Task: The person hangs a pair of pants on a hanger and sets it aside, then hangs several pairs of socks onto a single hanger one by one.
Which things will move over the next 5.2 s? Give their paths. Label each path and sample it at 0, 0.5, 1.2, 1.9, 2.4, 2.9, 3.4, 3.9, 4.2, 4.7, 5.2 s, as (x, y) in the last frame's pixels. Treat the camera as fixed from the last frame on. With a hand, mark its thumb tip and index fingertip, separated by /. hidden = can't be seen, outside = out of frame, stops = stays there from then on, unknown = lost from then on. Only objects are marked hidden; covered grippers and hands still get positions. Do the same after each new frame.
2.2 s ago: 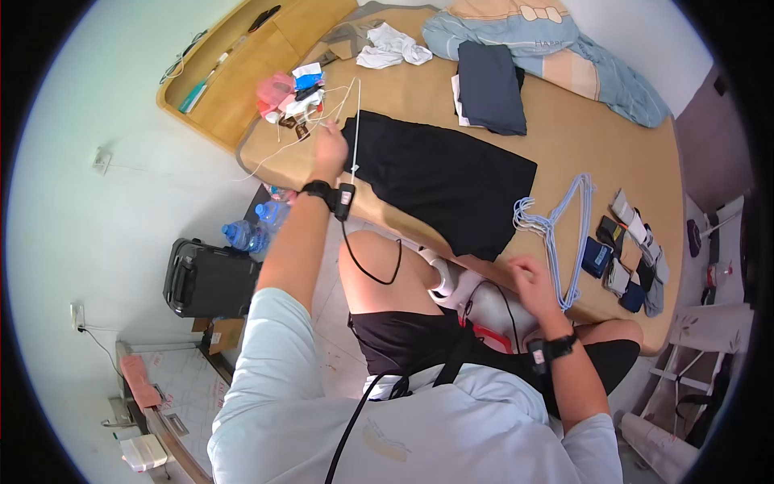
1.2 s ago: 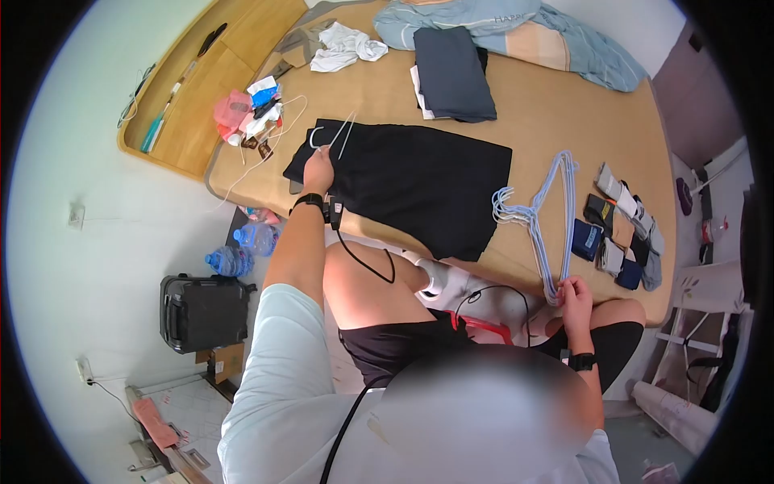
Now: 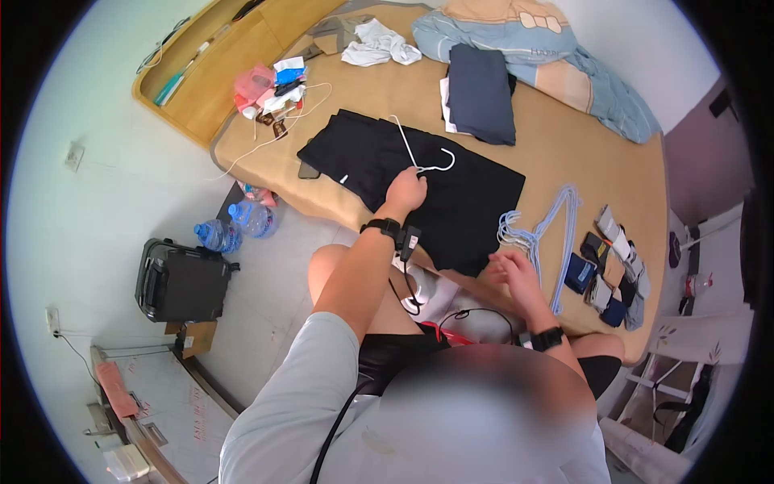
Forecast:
white wire hanger: (411, 169) (411, 173) (414, 182) (473, 209) (551, 183) (617, 127) (698, 139) (703, 155) (691, 174) hidden hidden
black pants: (429, 188) (429, 188) (406, 176) (400, 157) (427, 168) (488, 166) (579, 208) (596, 229) (595, 235) (673, 262) (679, 276)
left hand: (422, 177)/(418, 171) (412, 179)/(414, 184) (382, 165)/(364, 170) (330, 121)/(348, 116) (338, 139)/(349, 136) (401, 198)/(392, 204) (433, 85)/(423, 64) (398, 17)/(411, 26) (148, 93)/(156, 95) unknown
right hand: (502, 256)/(495, 257) (429, 168)/(426, 173) (433, 169)/(416, 175) (491, 196)/(478, 195) (578, 164)/(563, 166) (665, 135)/(649, 137) unknown

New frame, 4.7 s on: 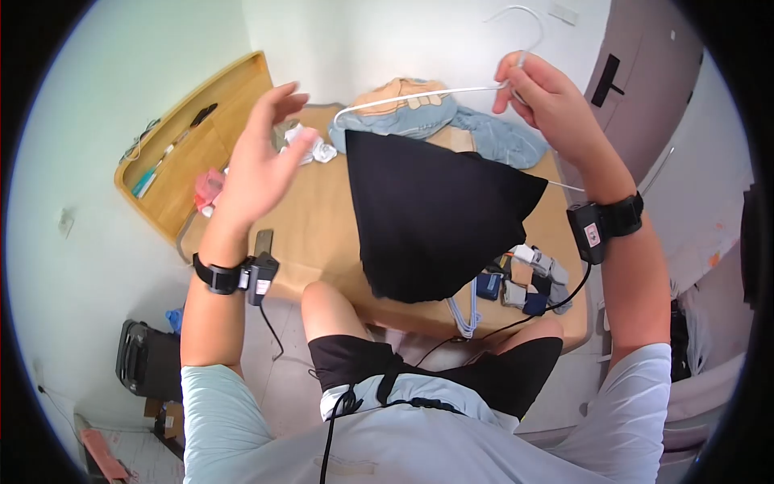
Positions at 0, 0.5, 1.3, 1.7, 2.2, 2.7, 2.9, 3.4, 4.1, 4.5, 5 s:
white wire hanger: (478, 106) (483, 104) (444, 107) (439, 107) (438, 111) (428, 104) (444, 102) (446, 66) (431, 31) (430, 27) (454, 34)
black pants: (433, 212) (467, 221) (456, 209) (456, 206) (450, 210) (460, 205) (459, 212) (451, 193) (435, 163) (428, 165) (441, 178)
left hand: (309, 127)/(299, 92) (387, 124)/(376, 149) (362, 144)/(357, 163) (354, 144)/(349, 163) (355, 151)/(348, 164) (342, 145)/(333, 159) (353, 138)/(342, 151) (354, 101)/(344, 131) (335, 64)/(339, 79) (326, 62)/(329, 73) (350, 65)/(350, 76)
right hand: (510, 71)/(497, 81) (541, 65)/(536, 66) (528, 167)/(522, 172) (531, 169)/(524, 172) (541, 163)/(539, 167) (561, 153)/(561, 152) (580, 140)/(573, 135) (566, 102)/(556, 115) (533, 165)/(525, 147) (501, 171)/(493, 155) (528, 181)/(521, 163)

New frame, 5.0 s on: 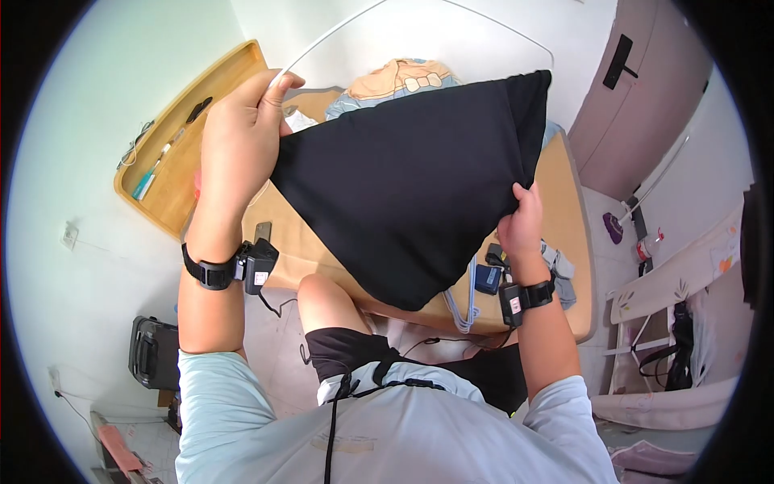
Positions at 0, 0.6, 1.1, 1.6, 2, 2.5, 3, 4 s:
white wire hanger: (411, 18) (433, 41) (481, 102) (492, 97) (470, 92) (453, 66) (451, 59) (429, 33)
black pants: (411, 188) (430, 209) (441, 218) (447, 213) (435, 230) (448, 217) (446, 217) (426, 191)
left hand: (286, 78)/(295, 86) (310, 99)/(321, 107) (351, 150)/(366, 148) (367, 155)/(383, 148) (348, 137)/(363, 139) (327, 122)/(347, 130) (320, 114)/(336, 121) (324, 93)/(341, 110)
right hand: (521, 181)/(515, 159) (514, 201)/(490, 182) (524, 148)/(493, 145) (515, 127)/(489, 126) (514, 149)/(522, 156) (564, 138)/(573, 159) (584, 129)/(582, 144) (539, 176)/(543, 166)

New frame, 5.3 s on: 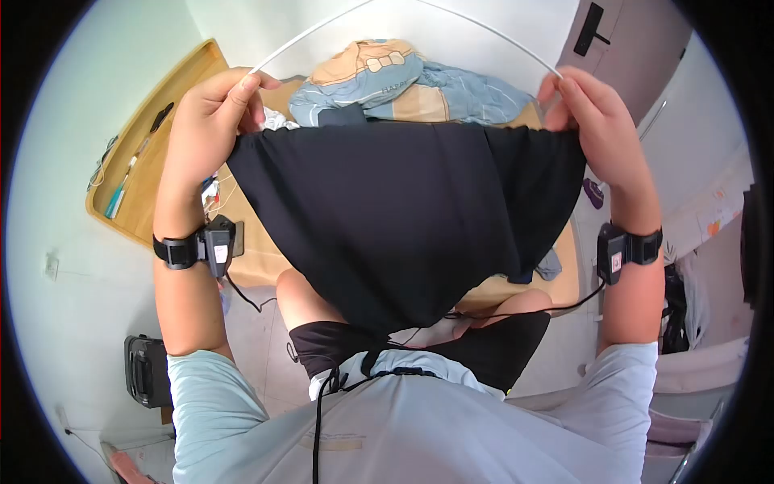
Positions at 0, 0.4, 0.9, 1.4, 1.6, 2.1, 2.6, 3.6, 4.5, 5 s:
white wire hanger: (397, 18) (536, 43) (585, 65) (592, 181) (589, 198) (576, 213) hidden hidden hidden hidden
black pants: (399, 212) (438, 138) (492, 108) (510, 175) (506, 179) (506, 179) (506, 169) stops
light blue hanger: hidden hidden hidden hidden hidden hidden hidden (433, 245) (383, 275) (356, 270)
left hand: (256, 79)/(272, 87) (222, 157)/(229, 158) (301, 268)/(299, 274) (304, 262)/(300, 268) (306, 260)/(302, 266) (306, 260)/(301, 266) (307, 262)/(303, 268) (309, 273)/(305, 277) (385, 267)/(383, 261) (342, 267)/(354, 275)
right hand: (561, 79)/(544, 100) (585, 26)/(570, 34) (587, 99)/(579, 97) (586, 210)/(581, 207) (583, 227)/(579, 224) (577, 241)/(576, 245) (483, 251)/(482, 254) (448, 283)/(452, 284) (414, 310)/(416, 305) (469, 274)/(474, 262)

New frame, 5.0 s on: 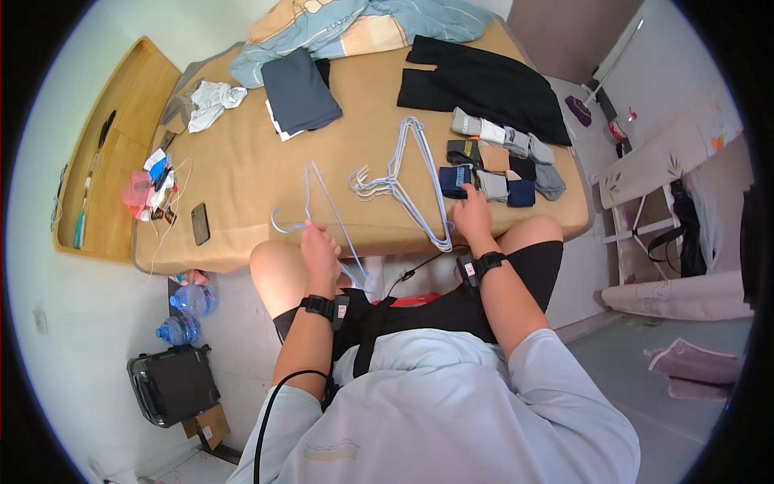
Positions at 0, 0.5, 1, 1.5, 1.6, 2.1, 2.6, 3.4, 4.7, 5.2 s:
light blue hanger: (324, 223) (329, 227) (330, 220) (339, 214) (342, 212) (359, 210) (382, 197) (422, 198) (434, 200) (422, 194)
navy socks with beige toes: (455, 181) (456, 183) (463, 189) (446, 203) (419, 224) (376, 266) (372, 258) (392, 249) (388, 266) (377, 269)
left hand: (307, 222)/(324, 229) (308, 224)/(326, 231) (304, 222)/(326, 227) (308, 219)/(333, 224) (310, 219)/(336, 225) (322, 220)/(351, 231) (355, 186)/(379, 204) (393, 186)/(395, 214) (409, 183)/(416, 198) (395, 176)/(402, 187)
right hand: (461, 203)/(464, 188) (461, 201)/(459, 183) (479, 176)/(484, 175) (456, 181)/(457, 173) (418, 197)/(422, 190) (359, 236)/(367, 230) (369, 233)/(375, 225) (395, 189)/(383, 191) (369, 223)/(365, 217) (388, 250)/(386, 245)

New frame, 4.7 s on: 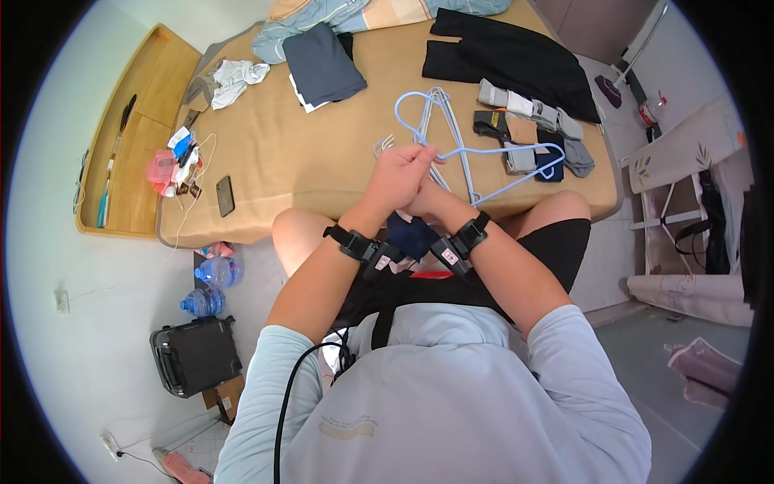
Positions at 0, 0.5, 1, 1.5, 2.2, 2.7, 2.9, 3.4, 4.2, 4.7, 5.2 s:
light blue hanger: (457, 166) (445, 159) (428, 117) (410, 98) (428, 113) (422, 108) (434, 118) (436, 120) (398, 118) (409, 126) (413, 131)
navy socks with beige toes: (411, 235) (399, 236) (405, 213) (408, 210) (400, 212) (405, 229) (401, 229) (413, 229) (389, 208) stops
left hand: (432, 147)/(439, 164) (417, 140)/(424, 152) (394, 88)/(410, 106) (370, 65)/(391, 82) (391, 80)/(410, 101) (382, 72)/(404, 92) (390, 83)/(411, 104) (394, 99)/(415, 111) (347, 184)/(360, 179) (355, 185)/(364, 181) (358, 187)/(367, 183)
right hand: (392, 190)/(388, 184) (410, 217)/(409, 212) (419, 190)/(424, 188) (416, 210)/(413, 203) (417, 218)/(425, 208) (413, 233)/(406, 203) (414, 231)/(406, 203) (415, 202)/(413, 197) (477, 167)/(475, 174) (509, 165)/(525, 159) (512, 164)/(525, 161)

